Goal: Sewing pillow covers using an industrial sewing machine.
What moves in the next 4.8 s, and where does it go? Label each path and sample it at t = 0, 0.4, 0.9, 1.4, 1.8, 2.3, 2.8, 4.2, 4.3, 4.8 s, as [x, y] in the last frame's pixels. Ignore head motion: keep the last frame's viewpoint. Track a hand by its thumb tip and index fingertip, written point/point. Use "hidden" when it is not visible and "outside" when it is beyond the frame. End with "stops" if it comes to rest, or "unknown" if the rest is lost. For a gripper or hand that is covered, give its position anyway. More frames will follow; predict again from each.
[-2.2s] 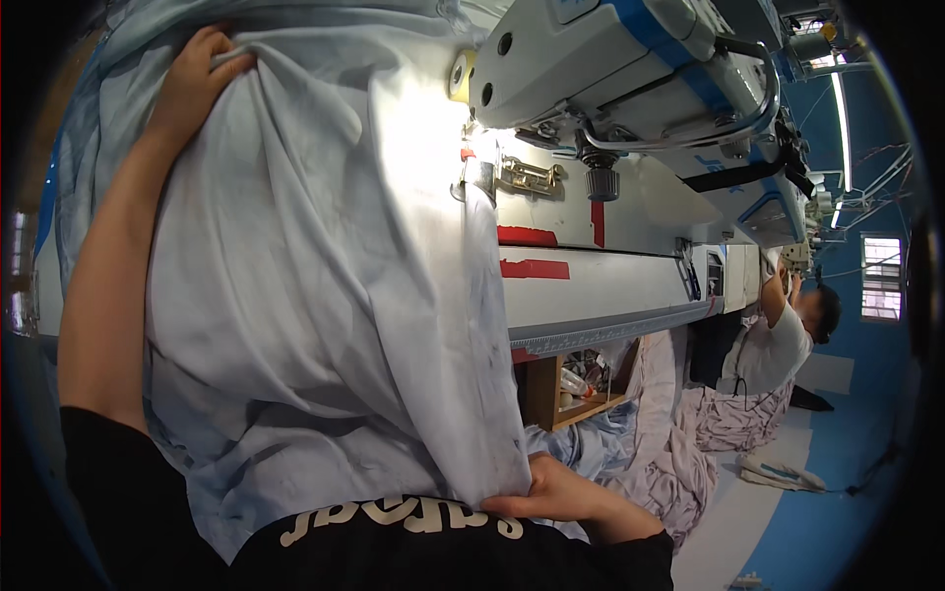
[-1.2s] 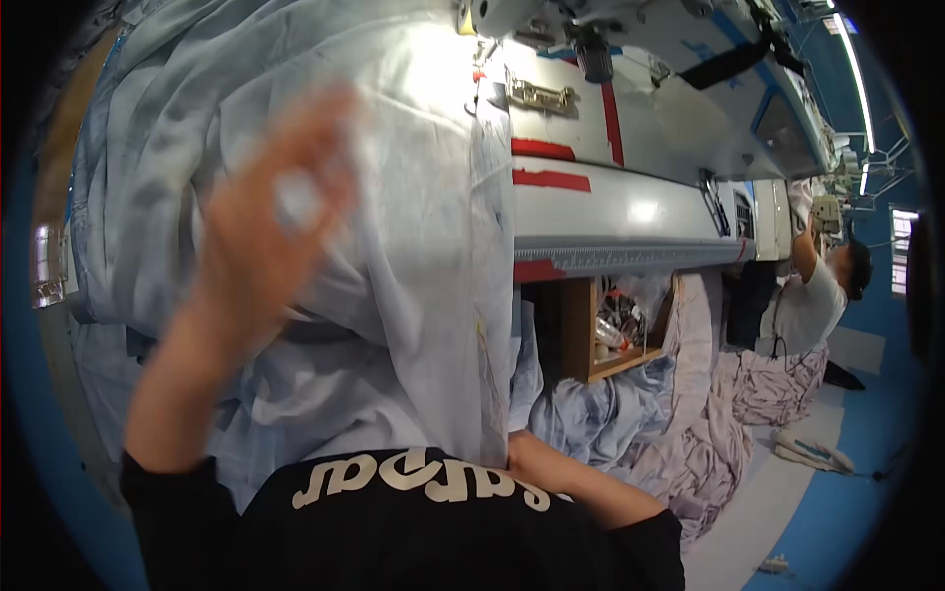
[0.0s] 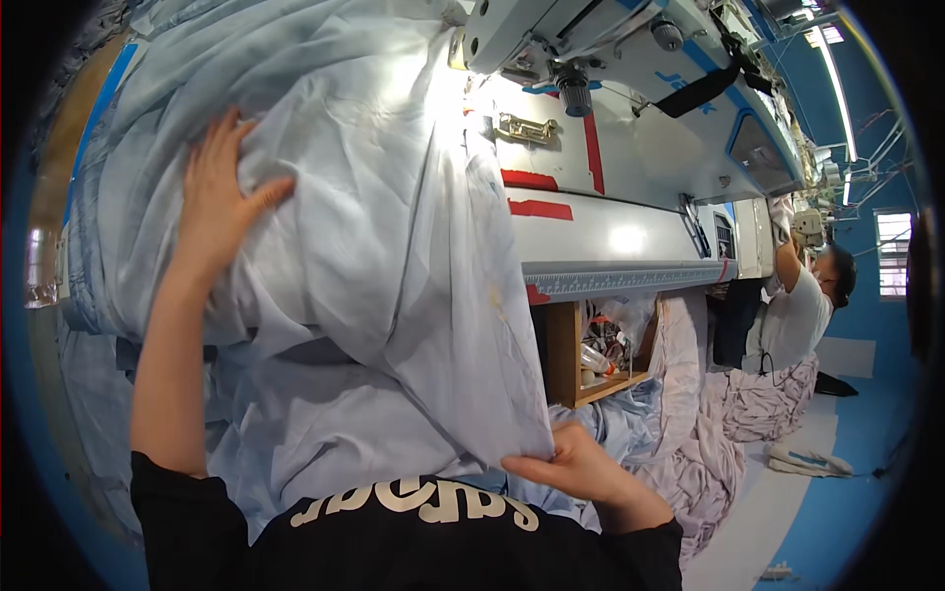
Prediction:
large pale blue and grey fabric cover: [332, 251] [342, 219] [342, 213] [318, 270] [311, 281] [314, 268] [333, 241] [337, 203] [338, 198] [332, 170]
left hand: [283, 183]/[245, 121] [272, 82]/[241, 47] [298, 39]/[266, 4] [256, 321]/[240, 238] [490, 459]/[475, 415] [500, 491]/[491, 482] [261, 138]/[238, 138] [269, 97]/[244, 95] [266, 85]/[243, 84] [283, 43]/[265, 42]
right hand: [510, 466]/[513, 464] [510, 464]/[514, 466] [499, 460]/[489, 449] [480, 489]/[468, 466] [442, 511]/[452, 502] [490, 437]/[476, 428] [502, 455]/[502, 455] [487, 383]/[498, 403] [486, 373]/[498, 395] [489, 293]/[492, 327]

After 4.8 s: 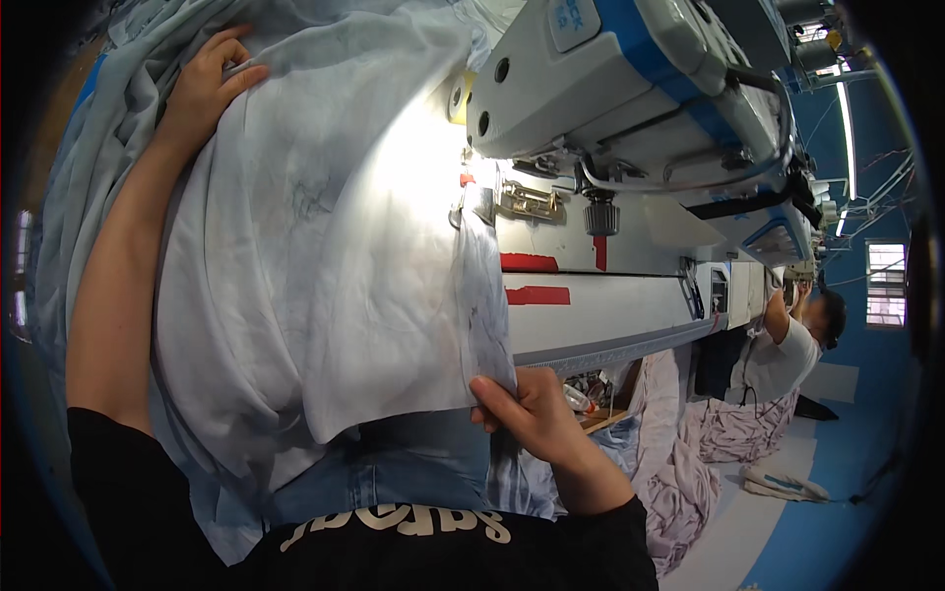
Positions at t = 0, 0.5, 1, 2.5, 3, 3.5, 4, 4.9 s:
large pale blue and grey fabric cover: [310, 244] [308, 203] [302, 208] [260, 430] [244, 426] [167, 543] [180, 528] [221, 473]
left hand: [259, 69]/[240, 65] [276, 20]/[252, 21] outside [228, 420]/[252, 418] [148, 399]/[134, 403] outside/[162, 589] unknown
right hand: [476, 383]/[478, 410] [484, 300]/[471, 337] [505, 298]/[486, 311] [631, 375]/[650, 346] [578, 365]/[575, 353] [200, 559]/[109, 528] [253, 482]/[245, 478] [317, 571]/[268, 572]

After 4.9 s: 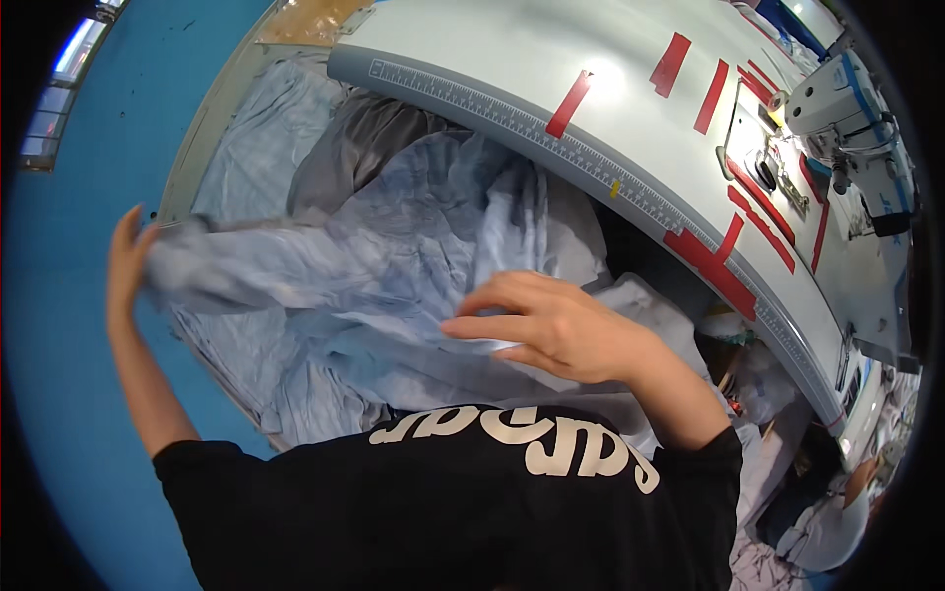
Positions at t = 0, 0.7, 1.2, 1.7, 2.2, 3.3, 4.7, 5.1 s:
large pale blue and grey fabric cover: [391, 273] [335, 241] [311, 260] [296, 236] [307, 237] [332, 237] [359, 250] [400, 254]
left hand: [151, 223]/[141, 205] [130, 247]/[166, 264] [133, 276]/[168, 274] [87, 296]/[111, 285] [28, 358]/[26, 332] [43, 344]/[38, 321] [156, 250]/[151, 226] [344, 266]/[323, 267]
right hand: [503, 355]/[460, 314] [426, 212]/[411, 171] [326, 240]/[331, 230] [394, 154]/[406, 160] [419, 157]/[439, 168] [450, 139]/[464, 150] [518, 159]/[531, 168] [441, 213]/[455, 209]

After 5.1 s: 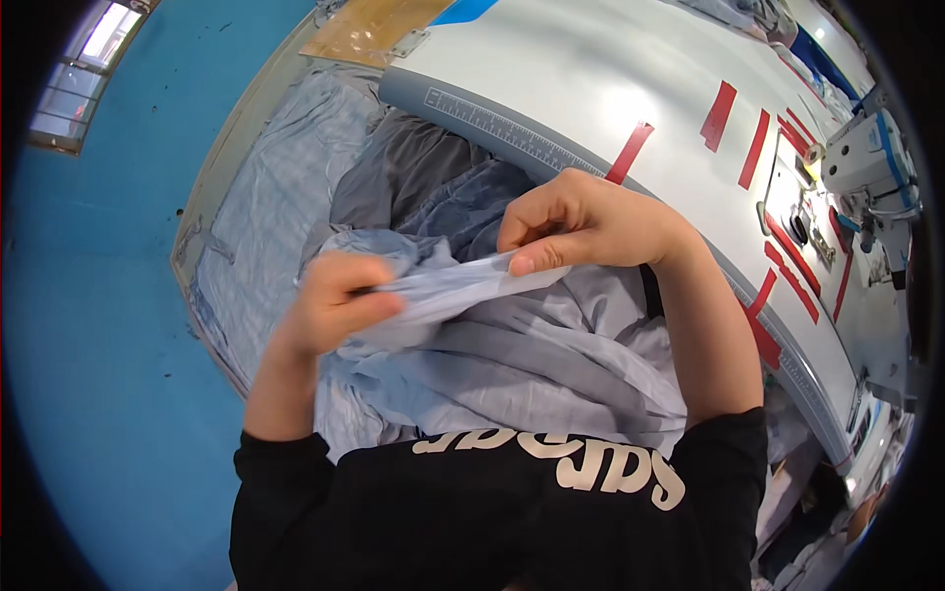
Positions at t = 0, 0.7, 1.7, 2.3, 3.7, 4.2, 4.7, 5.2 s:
large pale blue and grey fabric cover: [465, 303] [419, 275] [577, 376] [589, 396] [621, 384] [658, 394] [660, 402] [583, 333]
left hand: [405, 309]/[380, 305] [107, 330]/[131, 337] [376, 242]/[376, 233] [301, 241]/[298, 243] [360, 178]/[360, 186] [343, 168]/[345, 177] [331, 151]/[332, 161] [416, 174]/[403, 180]
right hand: [513, 268]/[522, 262] [558, 197]/[568, 214] [800, 566]/[803, 558] [775, 528]/[770, 523] [775, 482]/[771, 483] [780, 482]/[777, 478] [783, 478]/[779, 474] [761, 471]/[765, 464]

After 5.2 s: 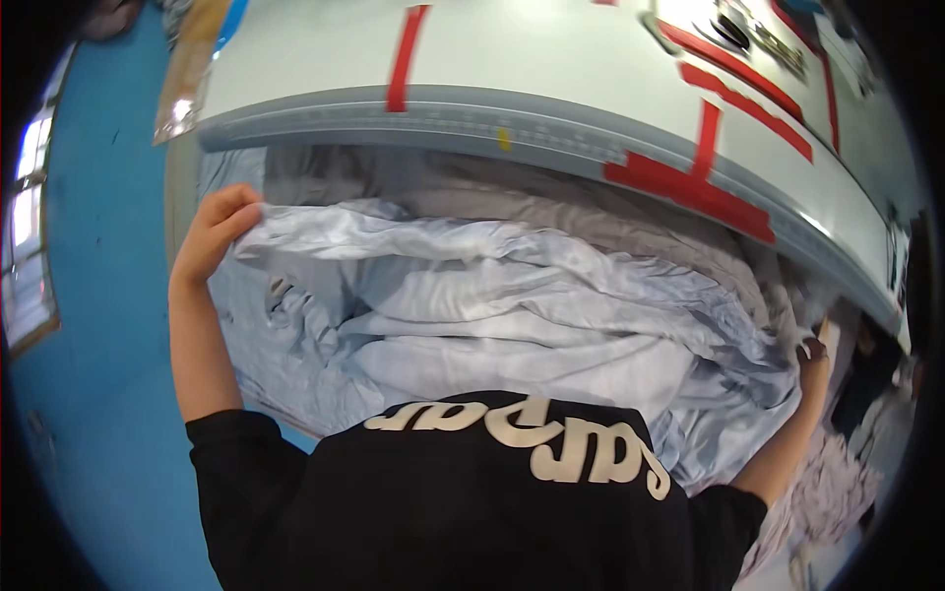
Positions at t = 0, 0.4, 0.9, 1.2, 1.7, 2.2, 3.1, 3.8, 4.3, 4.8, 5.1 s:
large pale blue and grey fabric cover: [495, 273] [385, 279] [383, 280] [483, 272] [505, 252] [522, 225] [635, 134] [639, 161] [528, 278] [512, 287] [516, 290]
left hand: [254, 210]/[249, 220] [246, 232]/[249, 235] [277, 271]/[271, 255] [322, 282]/[313, 266] [285, 284]/[278, 268] [281, 155]/[288, 151] [290, 23]/[285, 31] [239, 42]/[242, 42] [164, 195]/[161, 194] [191, 238]/[183, 238] [208, 250]/[200, 251]
right hand: [801, 343]/[804, 331] [400, 231]/[384, 179] [592, 222]/[614, 223] [856, 221]/[839, 210] [900, 232]/[889, 206] [896, 309]/[891, 300] [865, 255]/[867, 263] [848, 260]/[856, 254] [739, 360]/[741, 356] [714, 376]/[718, 372] [717, 380]/[719, 377]

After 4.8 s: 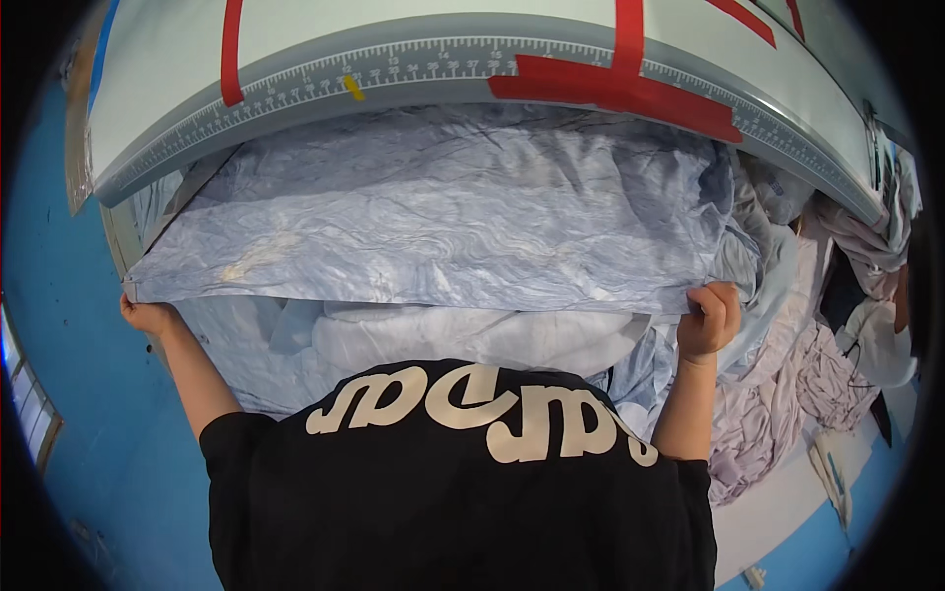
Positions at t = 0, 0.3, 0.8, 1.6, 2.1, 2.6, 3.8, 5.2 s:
large pale blue and grey fabric cover: [443, 236] [450, 238] [487, 238] [488, 231] [445, 250] [366, 254] [244, 301] [432, 222]
left hand: [131, 285]/[125, 289] [150, 291]/[144, 294] [165, 288]/[159, 288] [159, 287]/[155, 286] [164, 299]/[171, 269] [165, 357]/[154, 348] [241, 410]/[225, 408] [147, 376]/[137, 374]
right hand: [693, 293]/[696, 290] [697, 297]/[699, 295] [699, 306]/[704, 298] [696, 310]/[700, 304] [726, 288]/[748, 293] [720, 280]/[727, 258] [233, 233]/[185, 217] [750, 121]/[771, 107]

